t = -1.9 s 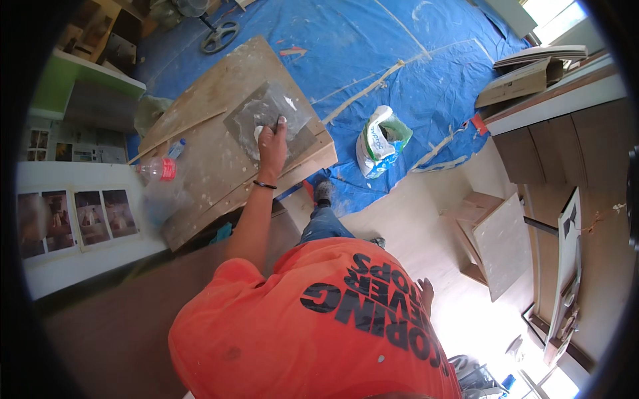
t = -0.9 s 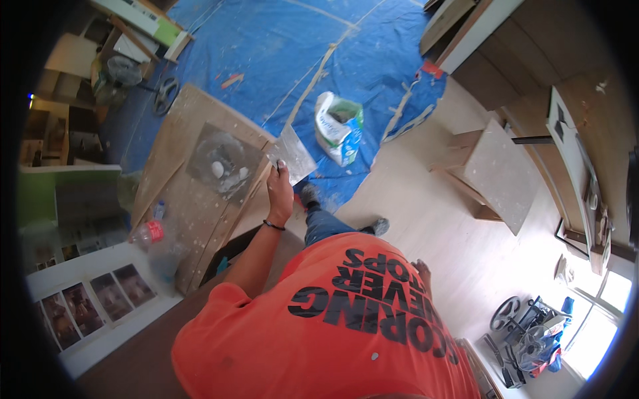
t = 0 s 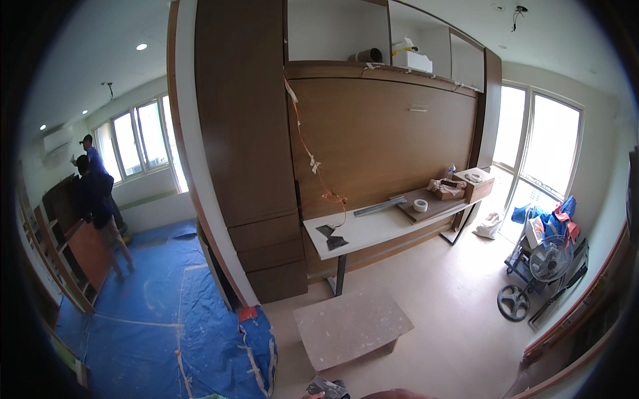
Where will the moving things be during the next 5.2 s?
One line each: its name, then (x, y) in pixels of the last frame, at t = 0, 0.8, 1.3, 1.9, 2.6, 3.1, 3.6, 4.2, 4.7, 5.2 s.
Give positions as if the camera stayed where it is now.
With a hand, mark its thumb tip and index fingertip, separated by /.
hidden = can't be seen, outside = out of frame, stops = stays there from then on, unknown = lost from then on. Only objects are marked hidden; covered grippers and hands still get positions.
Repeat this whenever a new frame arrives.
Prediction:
flat steel putty scraper: (319, 387) (364, 375) (386, 367) (405, 354) (456, 342) (448, 358) (254, 251) (258, 168) (297, 135) (273, 158)
galvanized metal channel: (380, 206) (380, 206) (380, 206) (380, 206) (376, 215) (380, 215) (285, 174) (330, 148) (323, 113) (265, 93)
left hand: (320, 375)/(322, 375) (349, 314)/(348, 314) (391, 367)/(386, 368) (404, 354)/(407, 357) (463, 341)/(467, 335) (449, 361)/(449, 357) (271, 260)/(255, 260) (251, 165)/(246, 169) (288, 119)/(275, 128) (262, 143)/(253, 153)
right hand: (397, 377)/(396, 374) (399, 276)/(394, 275) (444, 327)/(439, 330) (451, 304)/(452, 306) (381, 220)/(375, 212) (389, 219)/(382, 212) (311, 182)/(300, 170) (342, 160)/(331, 156) (323, 143)/(312, 138) (271, 110)/(256, 106)

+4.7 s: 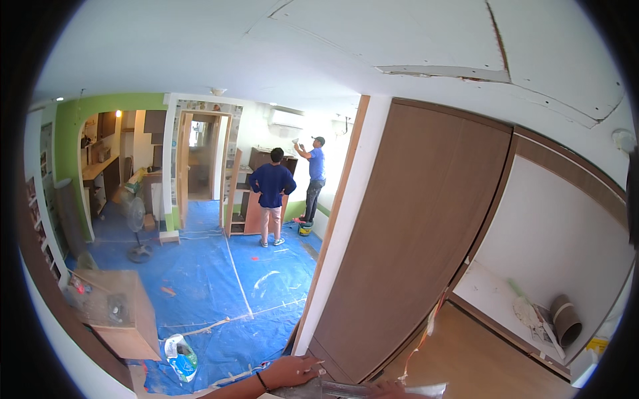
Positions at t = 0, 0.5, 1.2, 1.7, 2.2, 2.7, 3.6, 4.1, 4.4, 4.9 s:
flat steel putty scraper: (303, 389) (260, 379) (255, 367) (297, 325) (377, 342) (424, 377) outside outside outside outside
galvanized metal channel: (381, 391) (332, 335) (322, 313) (359, 347) (409, 367) outside outside outside outside outside
left hand: (321, 372)/(320, 361) (273, 364)/(271, 359) (268, 347)/(268, 342) (287, 318)/(293, 321) (363, 336)/(363, 328) (430, 75)/(433, 80) (420, 75)/(418, 81) (354, 104)/(346, 103) (393, 73)/(396, 76) (388, 78)/(389, 78)
right hand: (374, 396)/(372, 384) (323, 351)/(310, 337) (303, 316)/(311, 309) (324, 356)/(333, 353) (375, 362)/(387, 364) (419, 393)/(427, 397) outside outside outside outside

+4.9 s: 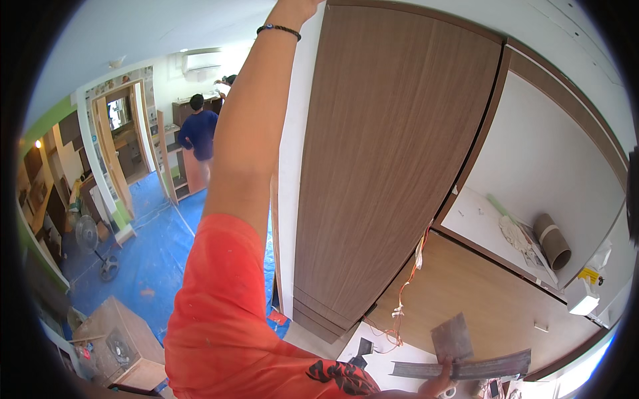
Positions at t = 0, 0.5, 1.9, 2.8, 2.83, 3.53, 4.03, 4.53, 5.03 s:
flat steel putty scraper: (452, 339) (449, 342) (455, 353) (457, 357) (457, 358) (458, 361) (456, 365) (456, 378) (466, 377)
galvanized metal channel: (464, 369) (462, 371) (463, 385) (463, 390) (462, 391) (460, 393) (459, 396) outside outside
long torn strip of plaster-coated paper: hidden hidden hidden hidden hidden hidden (573, 60) (572, 242) (403, 204)
left hand: outside outside outside outside/(496, 4) outside/(498, 4) (540, 25)/(501, 4) (560, 72)/(554, 83) (548, 220)/(547, 224) (510, 119)/(507, 96)
right hand: (443, 368)/(450, 358) (448, 362)/(456, 361) (451, 374)/(460, 375) (450, 377)/(458, 379) (450, 376)/(458, 378) (450, 379)/(455, 382) (445, 388)/(450, 381) (444, 396)/(445, 396) (454, 393)/(458, 394)

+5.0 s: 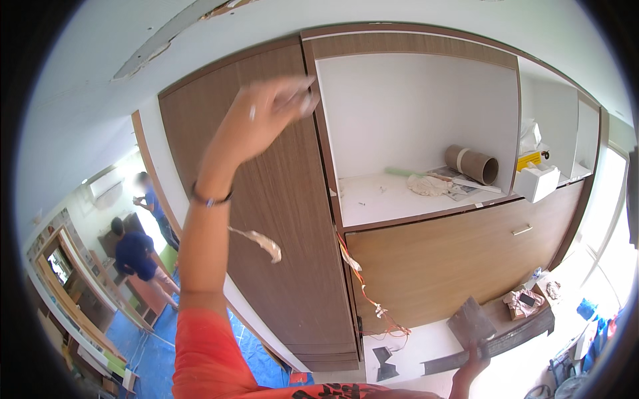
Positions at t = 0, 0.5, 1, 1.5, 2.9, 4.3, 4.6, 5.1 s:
flat steel putty scraper: (471, 323) (486, 335) (485, 329) (476, 321) stops
galvanized metal channel: (489, 348) (502, 360) (503, 354) (496, 344) (490, 343) stops
small white plaster flake: hidden hidden hidden hidden hidden (242, 41) (276, 224) hidden
left hand: (311, 108)/(306, 88) outside (263, 36)/(260, 38) (203, 22)/(202, 16) (216, 21)/(205, 32) (221, 33)/(214, 40) (216, 15)/(209, 15) (214, 13)/(207, 13)
right hand: (471, 343)/(477, 340) (484, 358)/(488, 350) (484, 359)/(488, 348) (478, 350)/(480, 337) (468, 353)/(474, 335) stops

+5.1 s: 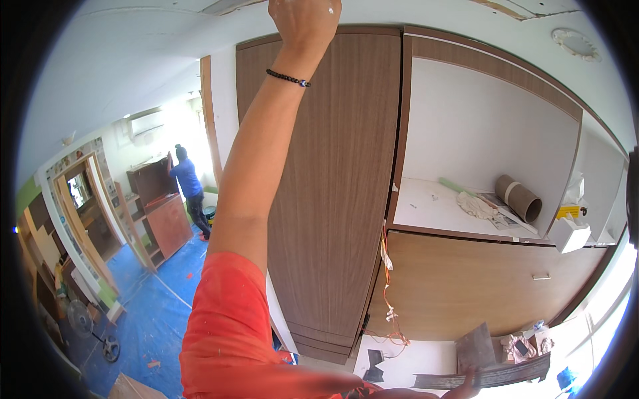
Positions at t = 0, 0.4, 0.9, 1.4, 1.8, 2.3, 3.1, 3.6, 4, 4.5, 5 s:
flat steel putty scraper: (476, 348) (474, 350) (474, 349) (472, 349) (471, 348) (472, 347) (474, 351) (454, 344) (395, 326) (357, 335) (310, 351)
galvanized metal channel: (485, 377) (484, 380) (484, 378) (485, 377) (483, 376) (483, 374) (483, 379) (479, 363) (441, 323) (406, 310) (354, 311)
short torn strip of plaster-coated paper: hidden hidden hidden hidden outside outside (449, 102) (409, 306) hidden hidden hidden
left hand: outside outside outside outside outside/(380, 3) outside (440, 98)/(427, 109) (447, 283)/(461, 248) (383, 339)/(381, 315) (356, 350)/(351, 344) (307, 363)/(306, 355)
right hand: (466, 377)/(474, 365) (471, 369)/(475, 367) (470, 368)/(474, 366) (469, 368)/(473, 365) (469, 367)/(473, 365) (469, 366)/(472, 363) (468, 376)/(473, 369) (456, 360)/(459, 359) (407, 342)/(415, 335) (377, 344)/(379, 336) (338, 351)/(338, 345)

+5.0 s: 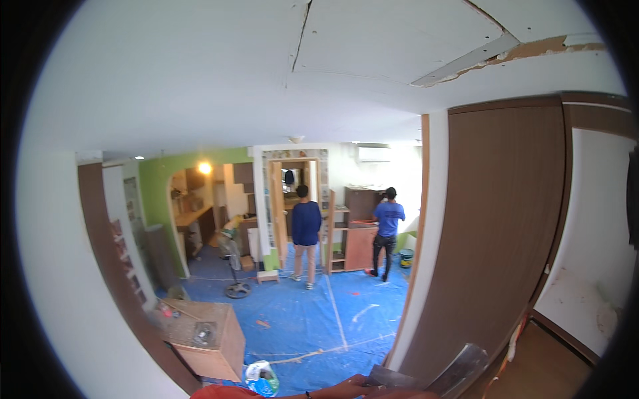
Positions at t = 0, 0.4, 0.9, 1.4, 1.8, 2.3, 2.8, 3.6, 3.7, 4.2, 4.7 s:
flat steel putty scraper: (390, 378) (366, 361) (367, 344) (347, 202) (347, 105) (354, 75) (330, 90) (333, 85) (332, 86) (324, 86) outside
galvanized metal channel: (451, 377) (433, 352) (424, 270) (414, 92) (412, 0) outside outside outside outside outside outside
left hand: (378, 383)/(384, 380) (361, 364)/(359, 362) (357, 349)/(365, 342) (340, 212)/(343, 198) (341, 112)/(342, 103) (346, 80)/(345, 70) (329, 98)/(333, 89) (325, 93)/(327, 88) (325, 93)/(327, 89) (320, 95)/(324, 87) outside
right hand: (408, 397)/(413, 395) (390, 378)/(396, 369) (387, 291)/(408, 270) (387, 93)/(430, 39) outside unknown

